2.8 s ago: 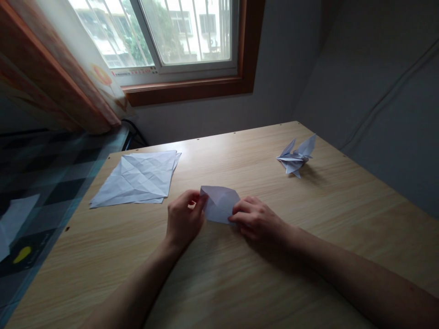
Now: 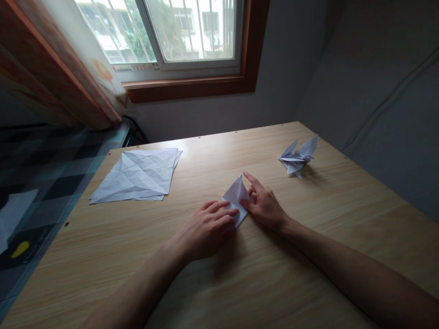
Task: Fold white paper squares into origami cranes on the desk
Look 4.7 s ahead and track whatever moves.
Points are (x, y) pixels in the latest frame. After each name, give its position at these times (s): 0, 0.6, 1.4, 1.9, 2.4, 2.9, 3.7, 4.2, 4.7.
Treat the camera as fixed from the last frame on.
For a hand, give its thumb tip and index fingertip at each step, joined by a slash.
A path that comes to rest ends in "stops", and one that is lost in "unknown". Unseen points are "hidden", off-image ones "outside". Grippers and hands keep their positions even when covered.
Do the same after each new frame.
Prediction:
partly folded white origami paper: (237, 202) (244, 208) (246, 209) (234, 203) (233, 211) (234, 213) (234, 214) (230, 215) (229, 215)
left hand: (230, 233)/(234, 228) (235, 242)/(239, 238) (237, 244)/(241, 238) (227, 221)/(230, 213) (225, 217)/(224, 213) (226, 217)/(225, 210) (230, 225)/(225, 212) (219, 208)/(214, 212) (218, 208)/(218, 202)
right hand: (243, 200)/(242, 175) (249, 181)/(249, 182) (252, 175)/(247, 185) (244, 198)/(238, 197) (237, 224)/(234, 205) (242, 255)/(234, 205) (244, 220)/(239, 209) (240, 203)/(244, 207) (238, 209)/(235, 200)

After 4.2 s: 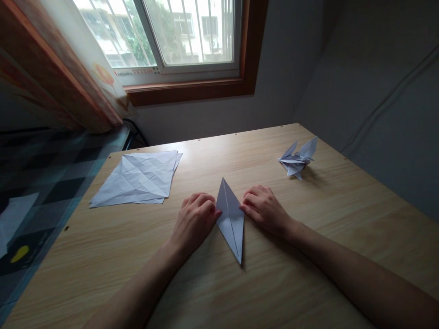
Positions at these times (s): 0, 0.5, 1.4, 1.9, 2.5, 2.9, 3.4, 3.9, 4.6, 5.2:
partly folded white origami paper: (230, 218) (230, 218) (231, 218) (227, 226) (231, 218) (230, 214) (230, 216) (229, 216) (232, 212) (230, 215)
left hand: (219, 211)/(214, 215) (219, 211)/(219, 205) (222, 215)/(219, 214) (212, 215)/(216, 214) (219, 219)/(223, 219) (220, 214)/(216, 203) (216, 211)/(217, 214) (219, 217)/(219, 217) (223, 222)/(227, 214) (224, 223)/(226, 225)
right hand: (241, 206)/(244, 209) (238, 212)/(236, 202) (244, 206)/(251, 210) (252, 213)/(247, 213) (242, 213)/(239, 213) (236, 213)/(236, 196) (240, 207)/(237, 211) (237, 221)/(236, 217) (234, 235)/(244, 231) (237, 224)/(233, 219)

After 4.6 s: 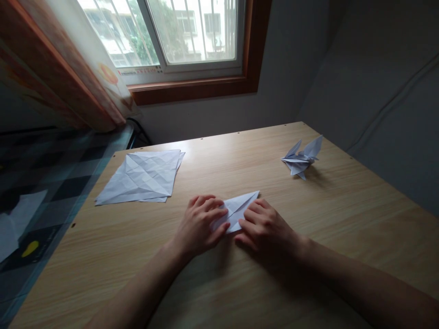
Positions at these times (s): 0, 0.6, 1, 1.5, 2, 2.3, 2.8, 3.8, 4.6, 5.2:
left hand: (226, 222)/(229, 214) (227, 223)/(228, 225) (237, 232)/(229, 225) (231, 224)/(226, 229) (228, 221)/(236, 218) (229, 226)/(235, 221) (229, 226)/(237, 219) (231, 226)/(237, 219) stops
right hand: (236, 234)/(246, 231) (239, 223)/(236, 219) (238, 230)/(236, 219) (240, 224)/(245, 225) (240, 216)/(243, 214) (243, 216)/(243, 210) (243, 211)/(234, 197) (242, 215)/(238, 217) (249, 225)/(248, 229) (245, 228)/(236, 226)

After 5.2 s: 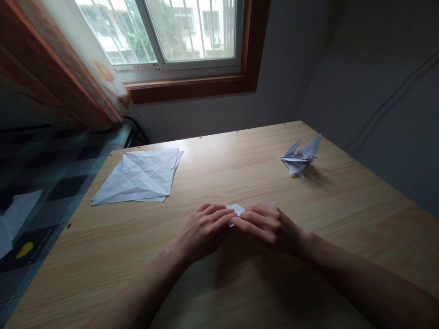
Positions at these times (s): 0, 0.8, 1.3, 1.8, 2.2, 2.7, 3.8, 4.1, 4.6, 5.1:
partly folded white origami paper: (236, 213) (233, 223) (235, 217) (235, 215) (234, 213) (235, 212) (237, 213) stops
left hand: (231, 227)/(237, 220) (227, 225)/(223, 228) (223, 211)/(224, 204) (233, 232)/(234, 225) (231, 225)/(223, 231) (227, 219)/(229, 219) (232, 226)/(239, 220) stops
right hand: (244, 227)/(235, 225) (241, 223)/(251, 232) (241, 206)/(248, 208) (242, 227)/(242, 227) (241, 225)/(249, 229) (241, 217)/(246, 220) (241, 216)/(236, 209) (240, 217)/(239, 219) (246, 219)/(242, 221) (251, 217)/(245, 217)

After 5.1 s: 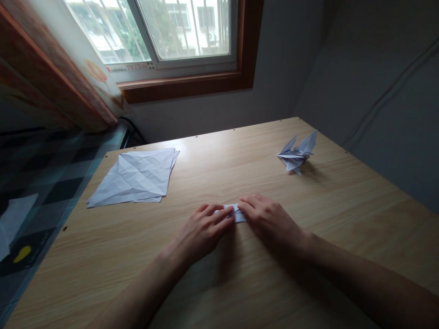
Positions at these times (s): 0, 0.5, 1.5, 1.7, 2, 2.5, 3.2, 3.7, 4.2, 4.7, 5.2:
partly folded white origami paper: (236, 213) (233, 215) (224, 209) (225, 209) (222, 209) (225, 210) (222, 205) (221, 203) (222, 205) (214, 205) (217, 207)
left hand: (228, 225)/(234, 221) (226, 221)/(230, 221) (222, 207)/(209, 201) (223, 208)/(211, 200) (222, 207)/(213, 201) (222, 210)/(212, 221) (220, 208)/(219, 214) (222, 213)/(219, 212) (225, 216)/(227, 207) (226, 213)/(222, 211) (221, 212)/(222, 210)
right hand: (247, 214)/(241, 215) (241, 216)/(232, 204) (227, 209)/(234, 198) (227, 209)/(231, 199) (224, 212)/(229, 206) (228, 213)/(230, 211) (225, 222)/(223, 212) (223, 218)/(225, 207) (226, 214)/(226, 210) (226, 213)/(222, 211) (224, 211)/(231, 215)

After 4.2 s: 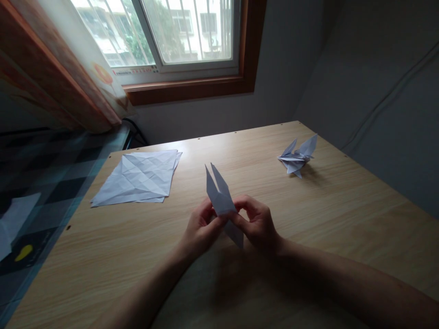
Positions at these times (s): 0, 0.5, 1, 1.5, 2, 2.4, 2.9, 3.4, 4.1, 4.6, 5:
partly folded white origami paper: (224, 206) (217, 206) (220, 208) (221, 216) (226, 225) (229, 220) (229, 217) (229, 216) (226, 225) (226, 234) (228, 235)
left hand: (228, 217)/(229, 208) (228, 214)/(225, 212) (224, 213)/(224, 211) (221, 206)/(219, 201) (225, 208)/(225, 205) (220, 216)/(228, 211) (225, 216)/(225, 211) (227, 213)/(222, 212) (219, 206)/(214, 196) (209, 200)/(208, 210) (205, 196)/(205, 206)
right hand: (228, 215)/(228, 211) (229, 214)/(224, 212) (227, 212)/(233, 217) (222, 221)/(222, 204) (227, 208)/(227, 200) (236, 204)/(235, 202) (237, 212)/(233, 208) (230, 209)/(234, 209) (227, 217)/(221, 206) (227, 226)/(218, 216) (228, 227)/(218, 218)

